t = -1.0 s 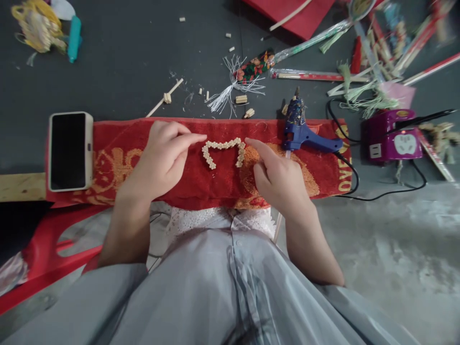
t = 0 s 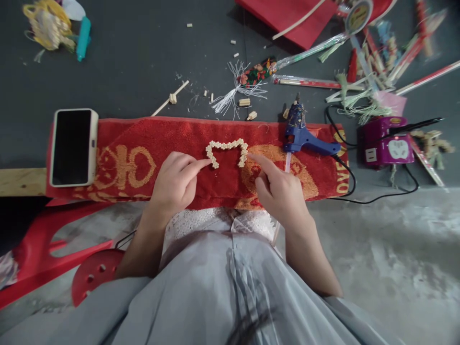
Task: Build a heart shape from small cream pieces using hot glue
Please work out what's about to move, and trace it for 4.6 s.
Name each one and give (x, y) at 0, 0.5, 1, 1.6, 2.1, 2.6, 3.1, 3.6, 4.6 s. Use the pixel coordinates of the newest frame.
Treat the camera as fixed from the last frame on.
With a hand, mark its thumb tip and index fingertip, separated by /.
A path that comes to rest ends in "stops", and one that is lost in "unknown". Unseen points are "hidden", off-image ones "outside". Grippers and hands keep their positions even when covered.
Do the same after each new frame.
long curved chain of cream pieces: (222, 146) (222, 146) (222, 146) (212, 161) (212, 162) (212, 162) (233, 144) (234, 138) (234, 138)
left hand: (193, 169)/(214, 162) (194, 171)/(214, 167) (214, 144)/(229, 137) (243, 141)/(241, 142) (243, 141)/(239, 143) (244, 140)/(240, 143) (241, 145)/(245, 147) (241, 139)/(244, 141) (239, 140)/(244, 140)
right hand: (262, 179)/(247, 158) (261, 184)/(246, 163) (242, 173)/(253, 153) (239, 166)/(244, 154) (240, 164)/(244, 154) (238, 164)/(245, 153) (240, 165)/(245, 152) (242, 165)/(248, 153) (247, 145)/(247, 147)

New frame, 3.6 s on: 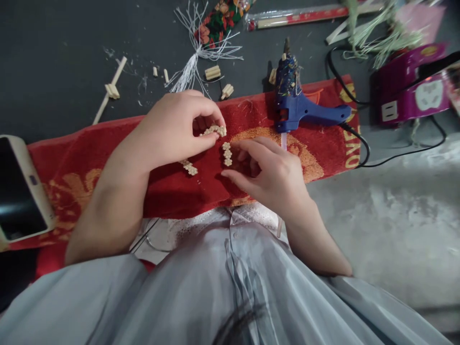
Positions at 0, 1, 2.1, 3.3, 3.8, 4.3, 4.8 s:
right hand: (226, 166)/(231, 148) (227, 138)/(228, 141) (225, 144)/(231, 146) (226, 143)/(230, 145) (225, 142)/(230, 146) (227, 143)/(234, 147) (233, 140)/(239, 146)

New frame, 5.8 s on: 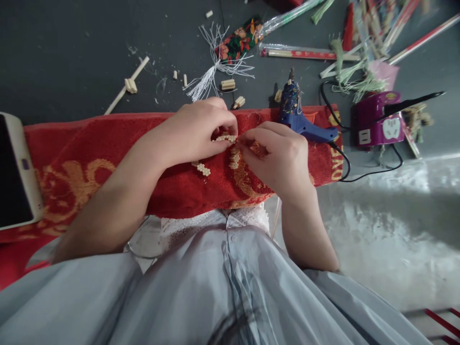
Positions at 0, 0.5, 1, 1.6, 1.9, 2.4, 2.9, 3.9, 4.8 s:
long curved chain of cream pieces: (221, 139) (220, 139) (202, 168) (198, 169) (198, 170) (199, 170) (198, 170) (200, 171) (203, 168)
left hand: (228, 142)/(232, 142) (223, 139)/(231, 141) (220, 140)/(225, 144) (226, 140)/(230, 144) (220, 140)/(228, 144) (224, 142)/(223, 147) (222, 140)/(229, 145) (223, 139)/(231, 147) (225, 140)/(234, 146)
right hand: (244, 144)/(239, 146) (241, 137)/(240, 148) (238, 134)/(241, 147) (239, 140)/(239, 148) (238, 134)/(240, 148) (243, 131)/(241, 144) (237, 138)/(239, 149) (235, 137)/(240, 150) (241, 139)/(240, 149)

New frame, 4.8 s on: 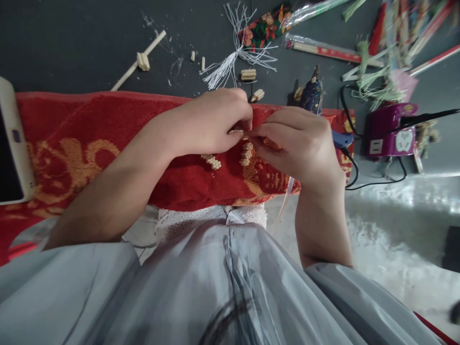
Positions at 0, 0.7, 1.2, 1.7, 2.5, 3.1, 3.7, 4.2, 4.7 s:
left hand: (240, 133)/(247, 141) (230, 131)/(234, 140) (230, 134)/(234, 143) (243, 135)/(245, 142) (235, 131)/(240, 139) (229, 133)/(232, 140) (231, 134)/(237, 142) (240, 137)/(243, 145) (246, 139)/(245, 140)
right hand: (258, 133)/(254, 144) (252, 128)/(252, 141) (257, 133)/(260, 143) (274, 130)/(275, 141) (257, 129)/(252, 147) (246, 137)/(255, 143) (251, 135)/(256, 144) (269, 128)/(269, 136) (277, 128)/(278, 138)

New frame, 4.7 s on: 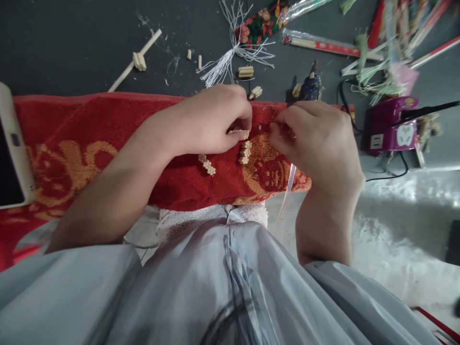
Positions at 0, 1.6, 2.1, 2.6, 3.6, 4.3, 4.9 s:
blue hot glue gun: (311, 91) hidden (326, 190) (278, 180) (276, 176) stops
small cream piece: (296, 90) hidden (294, 152) (246, 154) (244, 153) (236, 152) (236, 152)
left hand: (245, 137)/(244, 138) (243, 135)/(241, 134) (244, 136)/(239, 130) (237, 134)/(239, 132) stops

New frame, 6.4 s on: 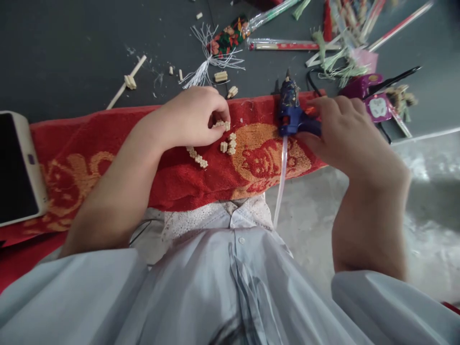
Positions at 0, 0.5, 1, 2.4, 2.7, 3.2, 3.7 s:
long curved chain of cream pieces: (197, 157) (213, 128) (214, 129) stops
right hand: (297, 136)/(306, 110) (230, 153)/(240, 153) (233, 145)/(239, 149) (236, 144)/(237, 148) (235, 144)/(237, 147) (231, 150)/(238, 155) (233, 150)/(236, 156)

